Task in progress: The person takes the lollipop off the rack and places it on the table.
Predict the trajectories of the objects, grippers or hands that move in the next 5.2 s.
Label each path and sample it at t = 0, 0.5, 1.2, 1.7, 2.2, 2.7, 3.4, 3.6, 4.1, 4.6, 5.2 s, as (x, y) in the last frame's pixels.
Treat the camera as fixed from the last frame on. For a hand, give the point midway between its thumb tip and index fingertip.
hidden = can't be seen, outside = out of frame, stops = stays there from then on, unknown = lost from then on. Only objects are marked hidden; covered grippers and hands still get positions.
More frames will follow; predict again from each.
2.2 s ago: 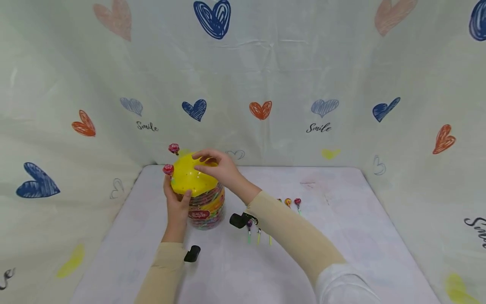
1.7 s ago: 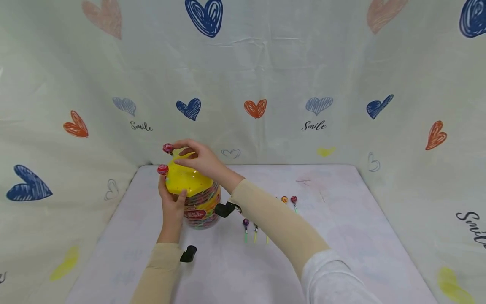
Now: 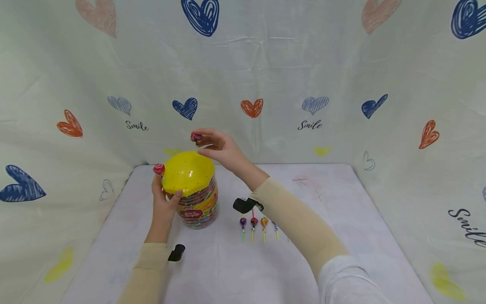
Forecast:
dark red lollipop with yellow stick: (196, 138) (238, 153) (276, 180) (293, 194) (297, 208) (298, 216) (297, 217) stops
left hand: (166, 179) (169, 173) (172, 170) (173, 170) unknown
right hand: (192, 141) (236, 155) (275, 183) (291, 198) (296, 211) (296, 218) (295, 220) (294, 220) (295, 221) (296, 216) (263, 189)

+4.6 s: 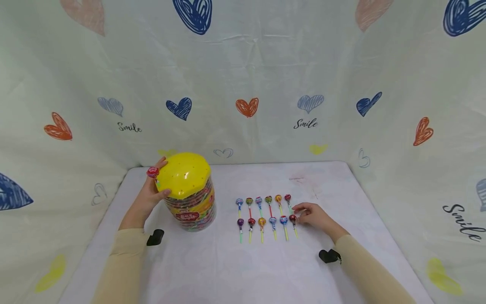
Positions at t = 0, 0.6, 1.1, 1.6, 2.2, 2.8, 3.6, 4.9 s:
pink-red lollipop with green stick: (153, 172) (153, 172) (153, 172) (153, 172) (153, 172) (153, 172) (153, 170) (199, 153)
right hand: (294, 216) (260, 190) (222, 175) (189, 170) (161, 167) (147, 173) (148, 171) (195, 153)

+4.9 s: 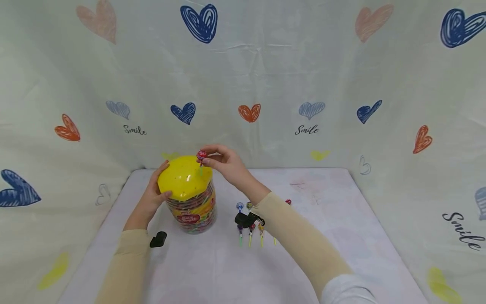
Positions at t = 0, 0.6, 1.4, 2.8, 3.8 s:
pink-red lollipop with green stick: (201, 156) (244, 163) (281, 183) (301, 211) (299, 213)
right hand: (198, 156) (244, 162) (281, 181) (300, 211) (298, 213)

